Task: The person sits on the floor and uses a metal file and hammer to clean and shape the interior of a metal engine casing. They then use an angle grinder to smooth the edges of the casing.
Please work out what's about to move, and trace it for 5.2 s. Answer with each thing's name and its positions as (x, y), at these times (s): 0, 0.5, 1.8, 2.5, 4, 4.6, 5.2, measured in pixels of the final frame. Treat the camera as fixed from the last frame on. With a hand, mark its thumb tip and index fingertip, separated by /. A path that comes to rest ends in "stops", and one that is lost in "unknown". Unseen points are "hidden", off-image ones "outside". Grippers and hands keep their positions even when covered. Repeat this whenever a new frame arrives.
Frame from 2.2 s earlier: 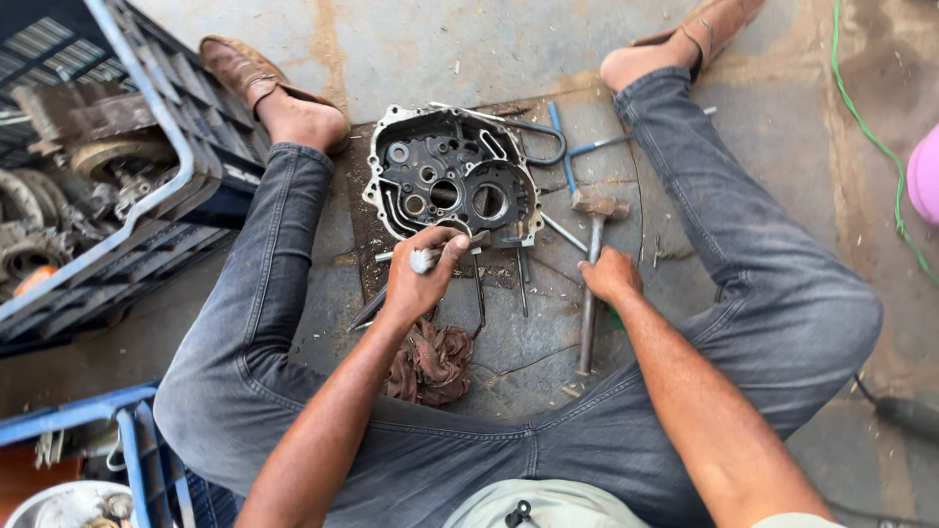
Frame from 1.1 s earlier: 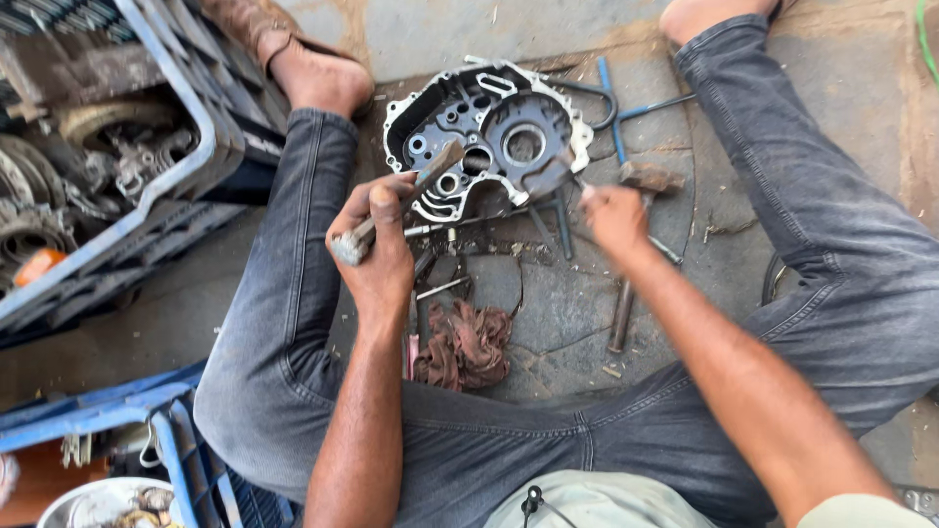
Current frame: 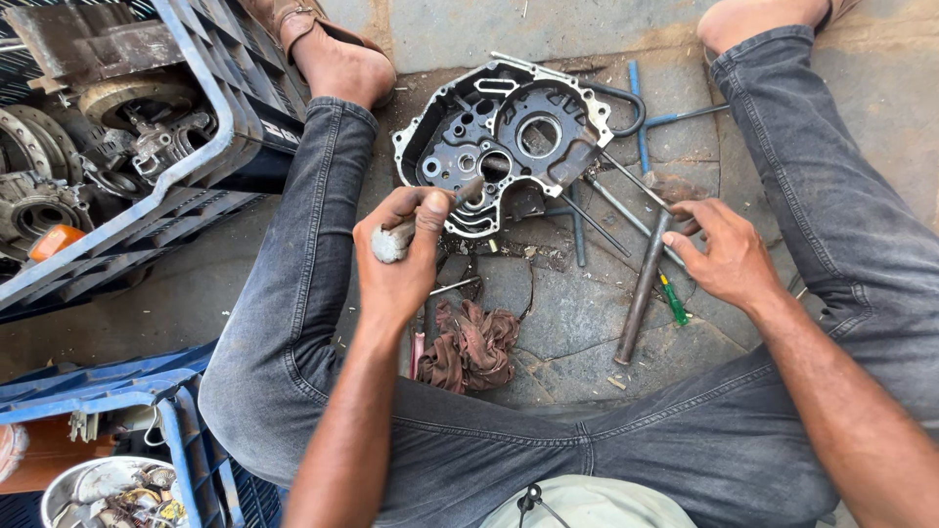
metal engine casing: (499, 147) (508, 126) (491, 115) (498, 112) (510, 110) (522, 128) (591, 155)
steel chisel: (427, 220) (439, 217) (424, 208) (429, 207) (437, 210) (488, 269) (505, 357)
left hand: (444, 192)/(448, 197) (457, 219)/(452, 212) (445, 224)/(447, 209) (440, 220)/(442, 206) (439, 222)/(441, 208) (492, 288)/(485, 280) (506, 309)/(499, 278)
right hand: (667, 239)/(674, 208) (664, 224)/(669, 200) (659, 210)/(653, 193) (656, 208)/(652, 193) (651, 210)/(647, 195) (649, 207)/(647, 192) (663, 216)/(661, 201)

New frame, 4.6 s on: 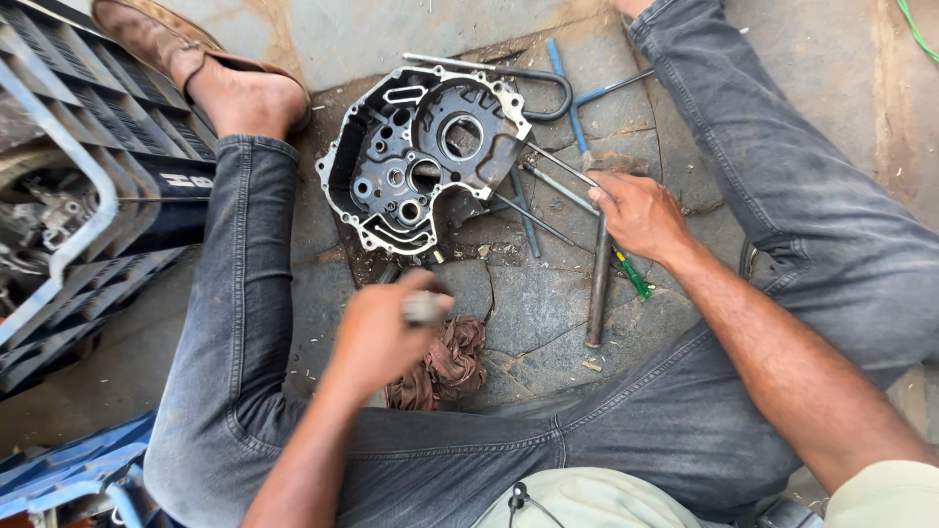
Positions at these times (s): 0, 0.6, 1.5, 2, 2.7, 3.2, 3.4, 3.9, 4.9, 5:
metal engine casing: (421, 158) (449, 163) (416, 164) (462, 254) (492, 244) (498, 256) (536, 258) (579, 203) (501, 196) (499, 195)
steel chisel: (425, 301) (428, 357) stops
left hand: (443, 310)/(436, 302) (472, 316)/(460, 287) (388, 265)/(369, 228) (417, 343)/(391, 275) (495, 351)/(457, 310) (527, 353)/(494, 313) (539, 357)/(507, 314) (551, 286)/(521, 256) (441, 223)/(413, 214) (443, 223)/(412, 212)
right hand: (595, 191)/(591, 174) (611, 197)/(607, 180) (484, 92)/(486, 95) (627, 10)/(611, 34) (656, 127)/(630, 137) (638, 159)/(642, 180) (667, 178)/(681, 191) (591, 290)/(602, 281) (485, 362)/(487, 333) (505, 345)/(512, 328)

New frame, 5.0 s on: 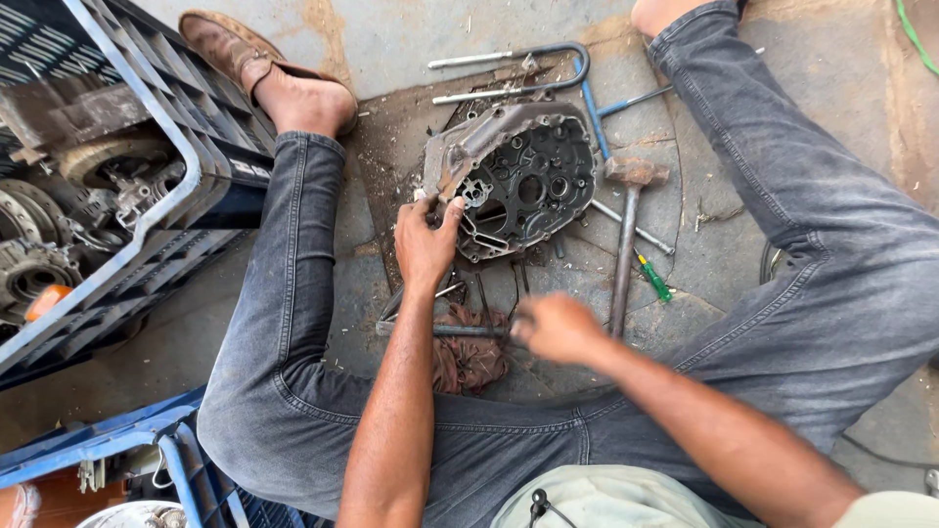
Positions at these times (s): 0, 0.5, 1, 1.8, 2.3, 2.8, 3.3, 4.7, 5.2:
metal engine casing: (512, 180) (508, 181) (499, 164) (462, 111) (471, 104) (467, 79) (460, 90) (460, 107) (450, 89)
left hand: (461, 202)/(433, 197) (455, 198)/(430, 197) (429, 189)/(423, 206) (406, 156)/(396, 179) (391, 165)/(399, 183) (388, 152)/(403, 163) (402, 174)/(404, 187) (433, 171)/(419, 179) (399, 174)/(362, 167)
right hand: (517, 328)/(524, 314) (576, 205)/(576, 208) (575, 164)/(588, 164) (532, 65)/(561, 53) outside outside (672, 298)/(635, 259) (546, 156)/(556, 159) (817, 291)/(862, 287)

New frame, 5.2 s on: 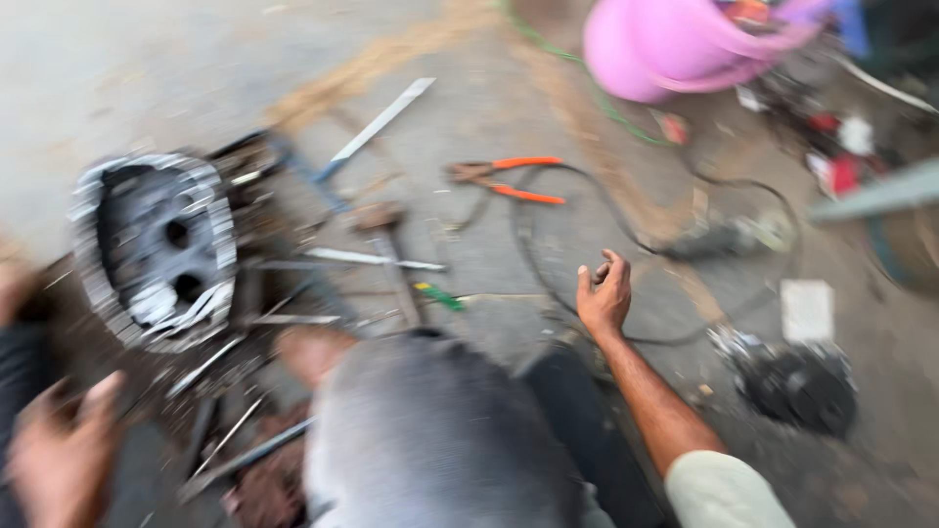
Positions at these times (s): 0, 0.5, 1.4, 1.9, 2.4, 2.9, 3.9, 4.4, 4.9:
metal engine casing: (159, 252) (159, 252) (159, 252) (159, 252) (159, 252) (159, 252) (159, 233) (174, 226) (182, 225)
angle grinder: (726, 239) (760, 237) (726, 163) (421, 102) (324, 136) (344, 145) (342, 208) (336, 210) (333, 198)
left hand: (130, 368)/(82, 377) (7, 482)/outside (177, 424)/(98, 397) (386, 269)/(294, 178) (357, 258)/(341, 231) (386, 266)/(377, 247) (195, 329)/(38, 338) (207, 311)/(63, 298) (217, 294)/(121, 295)
right hand: (581, 269)/(605, 252) (677, 237)/(689, 206) (737, 138)/(713, 125) (411, 161)/(398, 101) (319, 162)/(277, 152) (338, 137)/(311, 175) (323, 219)/(343, 201) (317, 227)/(336, 202) (314, 216)/(332, 185)

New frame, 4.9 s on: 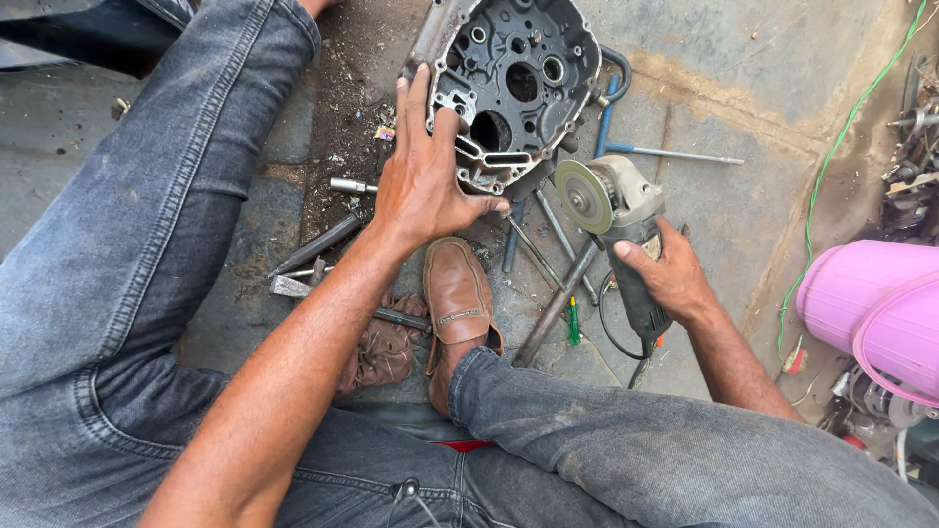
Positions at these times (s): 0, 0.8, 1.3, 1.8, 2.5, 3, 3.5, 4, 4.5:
angle grinder: (628, 238) (624, 235) (626, 233) (617, 232) (638, 234) (629, 231) (601, 239) (595, 234) (594, 232)
left hand: (506, 214)/(451, 122) (503, 211)/(447, 120) (503, 209)/(448, 117) (499, 208)/(447, 118) (503, 197)/(443, 159) (523, 182)/(441, 128) (518, 176)/(442, 131) stops
right hand: (619, 246)/(631, 222) (610, 242)/(626, 223) (614, 239)/(630, 221) (598, 244)/(621, 216) (622, 245)/(644, 224) (615, 246)/(636, 230) (580, 247)/(602, 227) (575, 241)/(599, 219) (574, 240)/(597, 220)

